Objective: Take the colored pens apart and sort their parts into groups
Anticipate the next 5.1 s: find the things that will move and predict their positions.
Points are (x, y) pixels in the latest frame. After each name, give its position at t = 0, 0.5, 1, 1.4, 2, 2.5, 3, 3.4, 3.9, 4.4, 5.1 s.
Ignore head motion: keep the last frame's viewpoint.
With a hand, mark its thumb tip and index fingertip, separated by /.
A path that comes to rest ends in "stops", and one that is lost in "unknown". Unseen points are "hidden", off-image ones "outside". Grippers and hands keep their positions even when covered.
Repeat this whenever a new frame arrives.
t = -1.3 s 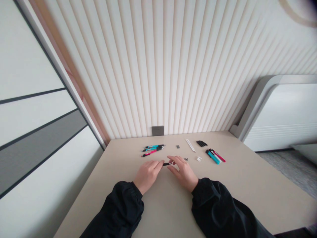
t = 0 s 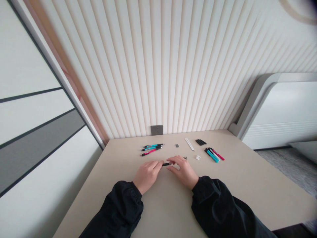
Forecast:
silver pen tip: (170, 164) (180, 157) (189, 150) (189, 155) (187, 157) hidden hidden hidden hidden hidden hidden
right hand: (169, 166)/(167, 163) (170, 164)/(167, 164) (190, 150)/(188, 148) (191, 157)/(188, 155) (190, 158)/(187, 157) (169, 166)/(168, 168) (168, 169)/(168, 165) (170, 170)/(169, 164) (170, 170)/(168, 170) (170, 171)/(168, 165) (171, 170)/(169, 166)

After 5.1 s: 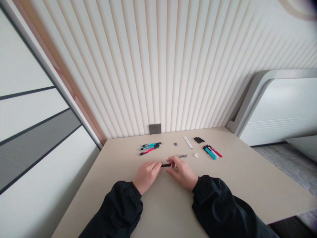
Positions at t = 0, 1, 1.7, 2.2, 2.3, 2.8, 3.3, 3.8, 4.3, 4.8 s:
black pen grip: hidden (174, 156) (177, 165) (189, 145) (187, 142) (184, 142) (183, 143) (192, 133) (204, 138) (202, 139)
small metal spring: hidden (166, 158) (169, 161) (184, 143) (182, 140) (179, 143) (178, 143) hidden hidden hidden
left hand: (161, 168)/(163, 165) (156, 165)/(157, 166) stops
right hand: (169, 169)/(168, 165) (178, 157)/(175, 157) (172, 163)/(170, 164) (187, 143)/(187, 147) (185, 141)/(186, 144) (182, 142)/(182, 145) (180, 143)/(179, 145) (191, 133)/(189, 135) (204, 137)/(203, 138) (203, 140)/(200, 137)

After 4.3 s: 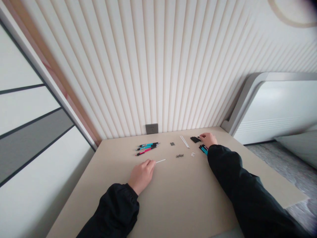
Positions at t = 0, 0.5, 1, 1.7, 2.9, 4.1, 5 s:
thin white ink refill: (159, 161) (160, 162) (160, 162) (160, 162) (161, 163) (190, 138) (187, 142)
right hand: (201, 137)/(200, 137) (200, 140)/(196, 137) (193, 143)/(190, 135) (194, 140)/(192, 137) (196, 138)/(193, 135) (194, 141)/(193, 142) (191, 145)/(191, 149)

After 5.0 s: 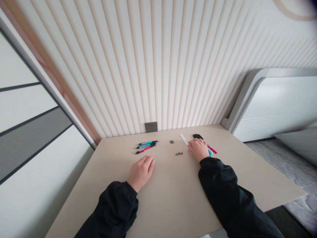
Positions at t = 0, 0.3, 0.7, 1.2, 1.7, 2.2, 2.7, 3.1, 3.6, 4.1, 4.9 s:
red pen (barrel with black clicker): hidden hidden (149, 156) (159, 163) (161, 162) (166, 159) (185, 146) (214, 147) (208, 146) (210, 145) (207, 149)
left hand: (153, 161)/(155, 160) (151, 160)/(155, 154) (147, 156)/(148, 153) (161, 165)/(163, 167) (162, 167)/(164, 167) (161, 165)/(163, 164) (162, 167)/(164, 166) (162, 168)/(165, 168) stops
right hand: (190, 143)/(190, 146) (183, 144)/(179, 141) (159, 164)/(156, 156) (166, 157)/(164, 151) (166, 158)/(164, 153) (170, 157)/(167, 150) (188, 143)/(186, 135) (214, 142)/(214, 139) (208, 144)/(204, 141) (207, 145)/(206, 142) (206, 140)/(205, 138)

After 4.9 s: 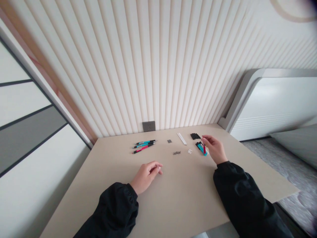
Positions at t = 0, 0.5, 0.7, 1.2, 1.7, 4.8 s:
red pen (barrel with black clicker): (205, 149) (192, 153) (191, 156) (189, 157) (187, 162) (206, 147)
left hand: (160, 168)/(163, 168) (164, 175)/(169, 176) (171, 191)/(179, 191) (169, 184)/(176, 184) (169, 184)/(174, 185) (167, 174)/(168, 175)
right hand: (204, 139)/(202, 137) (192, 145)/(190, 143) (189, 147)/(188, 146) (183, 157)/(180, 154) (191, 167)/(188, 162) (179, 230)/(172, 228)

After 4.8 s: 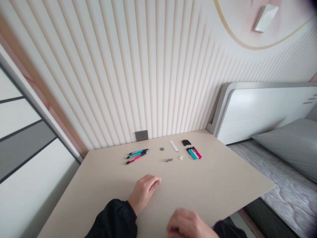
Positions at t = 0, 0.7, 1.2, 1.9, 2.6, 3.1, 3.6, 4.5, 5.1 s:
red pen with black grip: (136, 159) (136, 159) (136, 159) (136, 159) (136, 159) (138, 156) (139, 163) (145, 171) (146, 173)
left hand: (159, 182)/(161, 183) (158, 178)/(161, 168) (158, 178)/(161, 179) (158, 177)/(160, 182) (158, 178)/(160, 182) (138, 162)/(141, 157) (135, 165)/(139, 163) (143, 173)/(143, 174) (145, 175)/(144, 177)
right hand: (171, 237)/(164, 235) (160, 179)/(157, 180) (187, 153)/(186, 155) (185, 154)/(183, 154) (182, 157)/(180, 156) (162, 181)/(158, 181) (146, 177)/(141, 176) (152, 168)/(153, 176) (150, 174)/(150, 174)

